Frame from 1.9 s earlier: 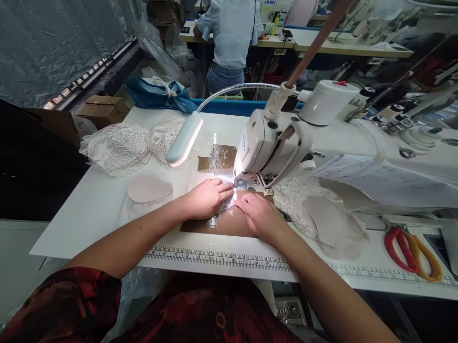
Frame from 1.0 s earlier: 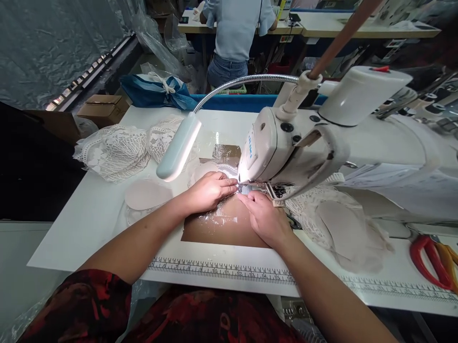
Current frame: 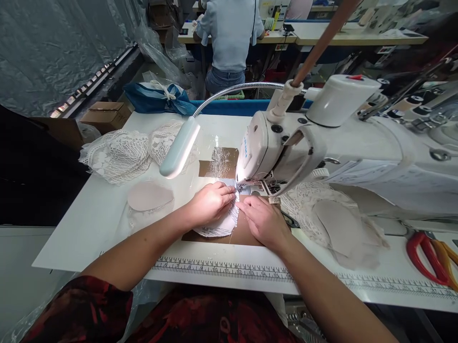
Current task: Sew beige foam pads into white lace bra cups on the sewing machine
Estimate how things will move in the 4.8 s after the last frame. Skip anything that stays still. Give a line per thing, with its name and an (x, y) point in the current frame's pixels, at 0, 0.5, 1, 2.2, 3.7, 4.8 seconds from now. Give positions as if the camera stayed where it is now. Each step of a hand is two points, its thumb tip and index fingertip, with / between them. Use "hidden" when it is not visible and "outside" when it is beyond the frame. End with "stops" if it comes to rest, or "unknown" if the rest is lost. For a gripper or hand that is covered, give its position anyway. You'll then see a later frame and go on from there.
white lace bra cup with beige pad: (219, 217) (220, 215) (222, 207) (217, 208) (219, 201) (219, 199)
left hand: (233, 201)/(237, 198) (236, 203)/(240, 195) (228, 199)/(230, 197) (226, 205)/(224, 197) (226, 197)/(224, 190) (215, 190)/(212, 181)
right hand: (250, 211)/(237, 208) (250, 209)/(238, 206) (238, 227)/(233, 226) (238, 224)/(233, 220) (252, 207)/(238, 200) (253, 208)/(240, 204)

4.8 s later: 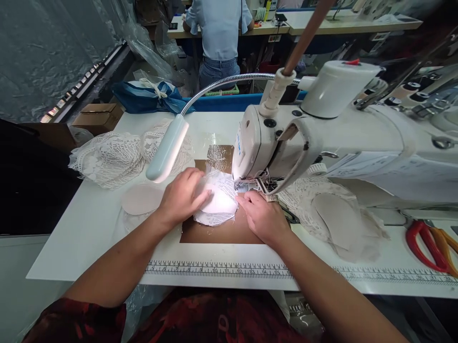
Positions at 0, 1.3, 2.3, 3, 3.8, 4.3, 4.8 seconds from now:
white lace bra cup with beige pad: (216, 198) (216, 185) (214, 182) stops
left hand: (211, 190)/(208, 181) (232, 200)/(237, 194) (228, 208)/(235, 201) (229, 206)/(236, 197) (230, 204)/(234, 194) (229, 205)/(235, 203) (230, 205)/(236, 200)

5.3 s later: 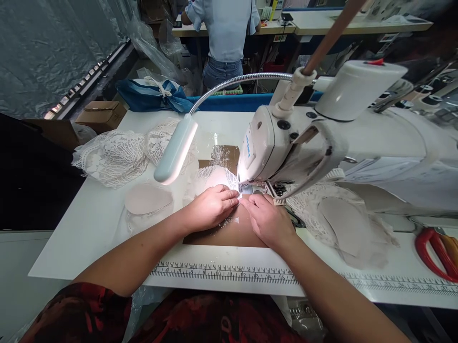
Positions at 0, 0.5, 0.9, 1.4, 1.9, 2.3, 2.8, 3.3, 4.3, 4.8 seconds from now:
white lace bra cup with beige pad: (218, 179) (215, 171) (209, 175) (204, 166) stops
white lace bra cup with beige pad: (147, 203) (147, 203) (147, 203) (147, 203) (146, 225) (231, 234) (231, 232) (223, 218) (217, 211) (217, 207)
pile of white lace cups: (162, 141) (162, 141) (162, 141) (157, 140) (159, 132) stops
left hand: (236, 207)/(242, 203) (231, 193)/(235, 187) (220, 185)/(223, 172) (177, 154)/(175, 143) (140, 216)/(130, 222) (224, 222)/(226, 189) (236, 217)/(237, 204) (233, 206)/(239, 190) (233, 218)/(240, 206) (232, 210)/(239, 199)
right hand: (252, 207)/(240, 200) (254, 205)/(239, 196) (252, 205)/(240, 198) (252, 205)/(240, 197) (253, 206)/(240, 198) (248, 218)/(243, 220) (244, 215)/(240, 202) (244, 206)/(240, 197) (252, 205)/(239, 200) (254, 206)/(239, 198)

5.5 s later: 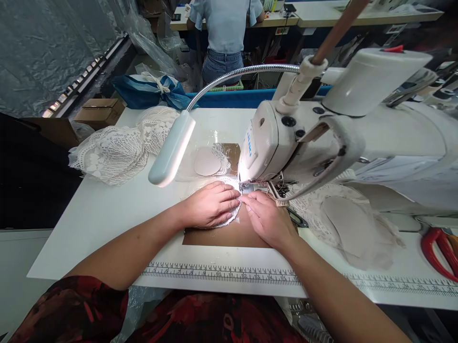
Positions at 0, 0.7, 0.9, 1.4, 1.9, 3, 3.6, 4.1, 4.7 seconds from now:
white lace bra cup with beige pad: (218, 203) (220, 200) (221, 199) (221, 193) (220, 186) (220, 188) (220, 187) stops
left hand: (233, 216)/(242, 205) (233, 206)/(241, 196) (231, 203)/(241, 197) (232, 200)/(240, 191) (232, 210)/(233, 197) (227, 211)/(238, 203) (227, 207)/(236, 198) (226, 212)/(235, 210) (225, 212)/(235, 211)
right hand: (250, 205)/(238, 199) (251, 202)/(239, 195) (253, 203)/(239, 196) (254, 203)/(240, 198) (256, 204)/(242, 195) (257, 212)/(240, 201) (254, 213)/(237, 206) (250, 219)/(236, 216) (251, 219)/(236, 215)

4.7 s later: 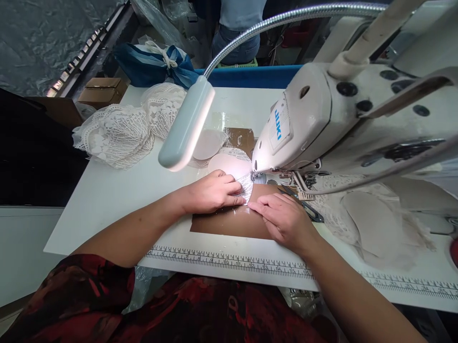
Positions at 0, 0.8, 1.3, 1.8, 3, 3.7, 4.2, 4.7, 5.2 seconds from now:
white lace bra cup with beige pad: (231, 171) (231, 171) (231, 168) (229, 165) (227, 161) (238, 195) (236, 191) (232, 179) (228, 165)
left hand: (235, 202)/(246, 201) (241, 196)/(251, 186) (242, 197)/(252, 186) (240, 190)/(252, 184) (241, 186)/(245, 174) (245, 214)/(249, 199) (246, 207)/(254, 192) (239, 194)/(251, 189) (236, 180)/(246, 176)
right hand: (263, 211)/(247, 206) (262, 210)/(248, 207) (265, 206)/(251, 203) (269, 200)/(252, 190) (267, 198)/(253, 188) (267, 210)/(254, 206) (266, 210)/(253, 206) (264, 204)/(251, 197) (263, 194)/(251, 184)

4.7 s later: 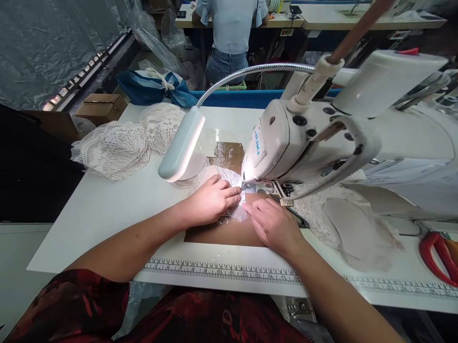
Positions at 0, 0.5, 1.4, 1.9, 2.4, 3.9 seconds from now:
white lace bra cup with beige pad: (224, 189) (220, 176) (224, 214) (221, 224) (219, 240) (223, 242)
dark metal thread snips: (301, 220) (301, 220) (278, 204) (284, 204) (245, 210) (258, 223)
left hand: (231, 203)/(242, 198) (228, 190)/(237, 186) (226, 231)/(233, 232) (222, 209)/(227, 187) (230, 216)/(228, 214) (217, 215)/(218, 218)
right hand: (254, 212)/(242, 206) (253, 203)/(241, 194) (294, 217)/(281, 202) (290, 210)/(282, 201) (246, 214)/(234, 200) (243, 224)/(252, 222)

